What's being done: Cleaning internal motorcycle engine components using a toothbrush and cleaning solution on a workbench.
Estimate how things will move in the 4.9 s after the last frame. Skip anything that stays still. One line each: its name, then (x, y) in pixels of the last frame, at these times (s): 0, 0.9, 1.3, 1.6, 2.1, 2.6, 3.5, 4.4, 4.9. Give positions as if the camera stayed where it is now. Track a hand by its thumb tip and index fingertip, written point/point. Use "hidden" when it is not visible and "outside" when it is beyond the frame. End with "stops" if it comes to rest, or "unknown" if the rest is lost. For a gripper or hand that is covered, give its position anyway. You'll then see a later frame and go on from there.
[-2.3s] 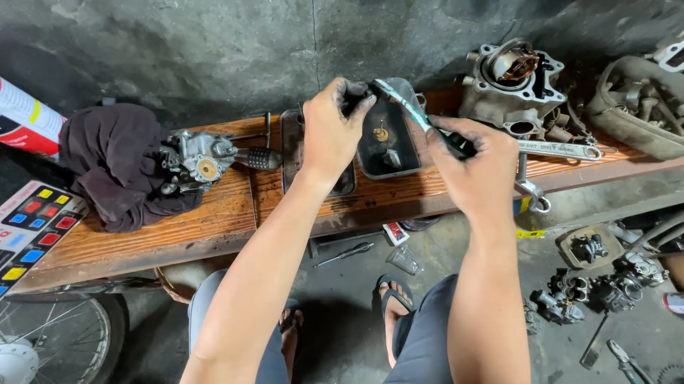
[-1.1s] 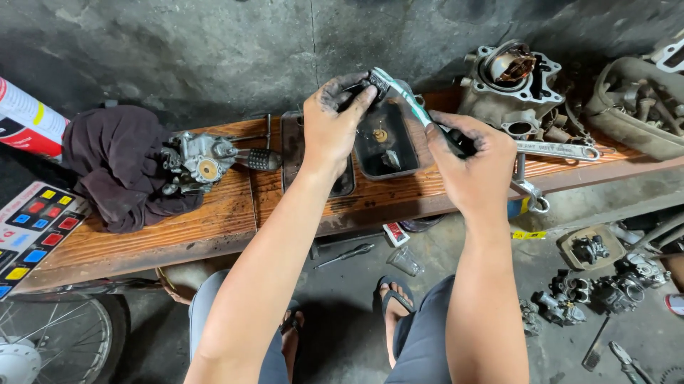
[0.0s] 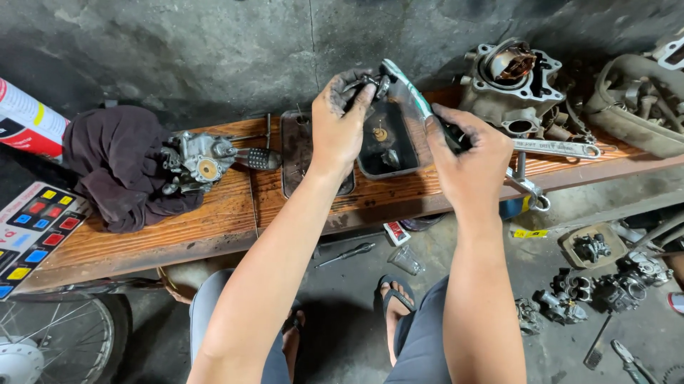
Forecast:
green and white toothbrush: (423, 107) (407, 122) (420, 106) (422, 108) (415, 106) (416, 106) (410, 117) (410, 108) (404, 109)
dark round metal carburetor part: (368, 86) (357, 92) (354, 96) (357, 94) (363, 96) (365, 96) (353, 105) stops
left hand: (372, 87)/(371, 74) (364, 91)/(355, 85) (374, 98)/(355, 84) (380, 98)/(360, 81) (375, 102)/(359, 81) (378, 103)/(367, 78) (357, 109)/(331, 83) (363, 113)/(342, 83) (363, 112)/(350, 90)
right hand: (431, 122)/(432, 108) (413, 139)/(420, 131) (434, 123)/(427, 118) (438, 133)/(426, 107) (426, 132)/(418, 109) (424, 131)/(416, 108) (416, 138)/(410, 117) (418, 139)/(413, 119) (410, 129)/(411, 112)

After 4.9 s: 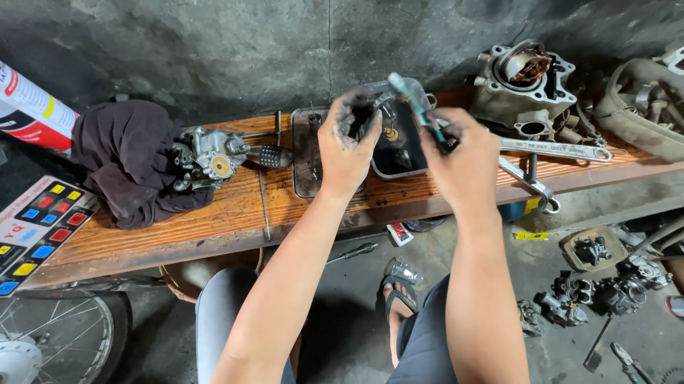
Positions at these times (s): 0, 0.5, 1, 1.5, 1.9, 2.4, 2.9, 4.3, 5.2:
green and white toothbrush: (419, 110) (423, 110) (418, 123) (420, 124) (425, 114) (420, 114) (415, 117) (421, 114) (405, 131)
left hand: (377, 112)/(365, 89) (374, 110)/(366, 88) (374, 112)/(352, 82) (372, 114)/(354, 84) (375, 111)/(363, 94) (381, 111)/(376, 103) (374, 107)/(362, 83) (378, 111)/(363, 94) (375, 103)/(371, 91)
right hand: (425, 129)/(426, 112) (436, 128)/(433, 115) (426, 142)/(419, 128) (431, 147)/(427, 129) (433, 138)/(431, 122) (427, 131)/(424, 115) (422, 131)/(419, 118) (425, 132)/(424, 118) (416, 152)/(416, 142)

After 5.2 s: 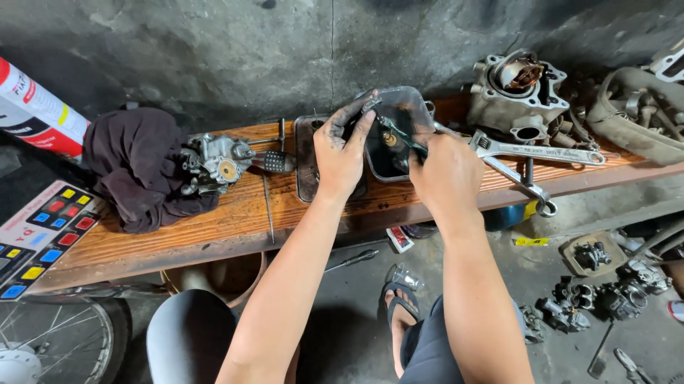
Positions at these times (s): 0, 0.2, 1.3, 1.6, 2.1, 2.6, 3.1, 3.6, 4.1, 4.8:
green and white toothbrush: (405, 138) (419, 125) (416, 116) (423, 121) (418, 125) (416, 111) (423, 114) (424, 126) stops
left hand: (377, 109)/(373, 98) (369, 110)/(368, 100) (381, 116)/(381, 109) (371, 115)/(373, 112) (366, 110)/(374, 113) (373, 110)/(380, 109) (375, 116)/(376, 114) (370, 113)/(370, 105) (378, 117)/(358, 94) (375, 118)/(365, 95)
right hand: (416, 157)/(416, 148) (428, 141)/(427, 127) (423, 131)/(424, 122) (436, 137)/(440, 125) (430, 140)/(433, 127) (426, 128)/(427, 117) (433, 129)/(434, 119) (430, 139)/(432, 129) (436, 141)/(433, 131) (436, 137)/(441, 130)

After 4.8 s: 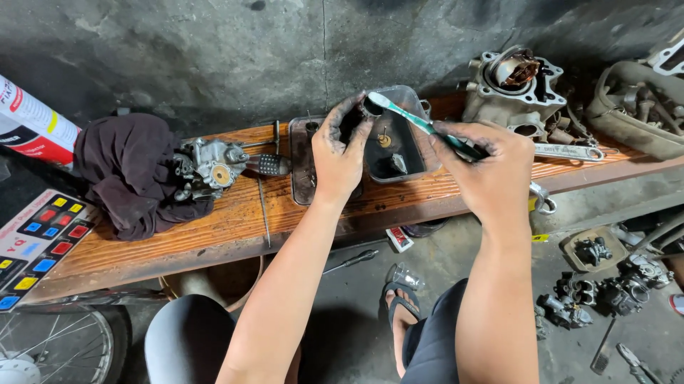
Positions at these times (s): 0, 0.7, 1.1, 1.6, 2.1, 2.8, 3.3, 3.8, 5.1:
green and white toothbrush: (422, 125) (426, 125) (421, 128) (434, 123) (438, 126) (434, 126) (431, 126) (436, 123) (418, 138)
left hand: (370, 117)/(360, 94) (365, 116)/(361, 93) (362, 115)/(360, 93) (363, 116)/(359, 92) (366, 115)/(357, 92) (366, 114)/(351, 108) (369, 117)/(357, 116) (385, 118)/(388, 98) (352, 130)/(352, 113)
right hand: (432, 137)/(437, 129) (436, 136)/(440, 132) (435, 142)/(434, 136) (448, 131)/(448, 131) (450, 134)/(451, 129) (447, 141)/(452, 135) (441, 134)/(446, 128) (446, 132)/(447, 128) (425, 148)/(432, 141)

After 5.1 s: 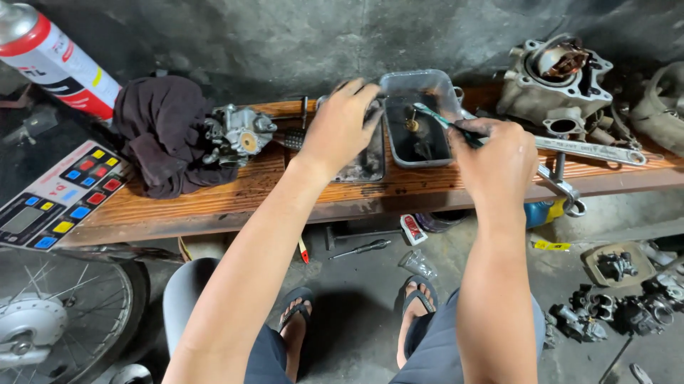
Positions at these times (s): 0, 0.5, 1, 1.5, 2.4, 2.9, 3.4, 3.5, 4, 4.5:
left hand: (379, 110)/(381, 93) (415, 117)/(412, 115) (415, 118)/(415, 115) (411, 110)/(404, 110) (409, 106)/(399, 105) (415, 108)/(402, 101) (415, 107)/(401, 103) (419, 104)/(403, 104) (416, 105)/(405, 96) (414, 103)/(407, 90)
right hand: (452, 134)/(460, 128) (460, 134)/(467, 126) (439, 142)/(445, 135) (446, 143)/(454, 138) (447, 141)/(454, 135) (452, 140)/(457, 134) (448, 140)/(457, 134) (446, 144)/(454, 138) (449, 137)/(455, 135) (448, 136)/(454, 134)

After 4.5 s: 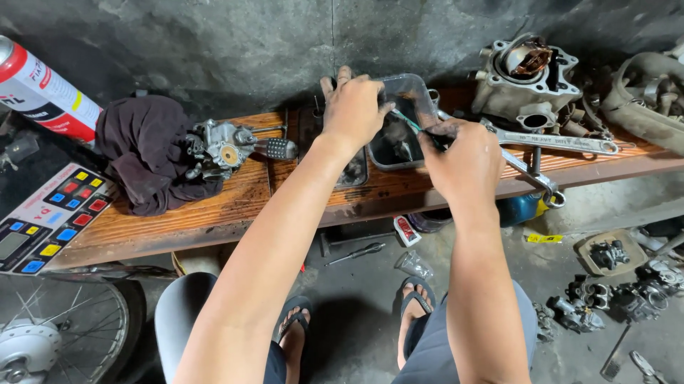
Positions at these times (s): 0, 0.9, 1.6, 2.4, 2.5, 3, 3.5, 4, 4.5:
green and white toothbrush: (417, 128) (413, 122) (422, 123) (434, 111) (433, 109) (433, 124) (428, 114) (422, 118) (425, 121)
small round brass part: hidden hidden (388, 108) (391, 97) (391, 96) (386, 95) (396, 97) (390, 95) (383, 83)
left hand: (391, 107)/(384, 94) (389, 111)/(378, 105) (389, 101)/(386, 103) (400, 105)/(383, 80) (400, 104)/(381, 80) (403, 103)/(386, 79) (403, 103)/(387, 84) (397, 102)/(382, 82) (384, 94)/(381, 72)
right hand: (424, 136)/(430, 134) (415, 137)/(420, 131) (429, 133)/(434, 132) (447, 121)/(444, 118) (448, 123)/(442, 115) (445, 142)/(437, 118) (433, 134)/(430, 111) (428, 138)/(426, 124) (431, 145)/(429, 121)

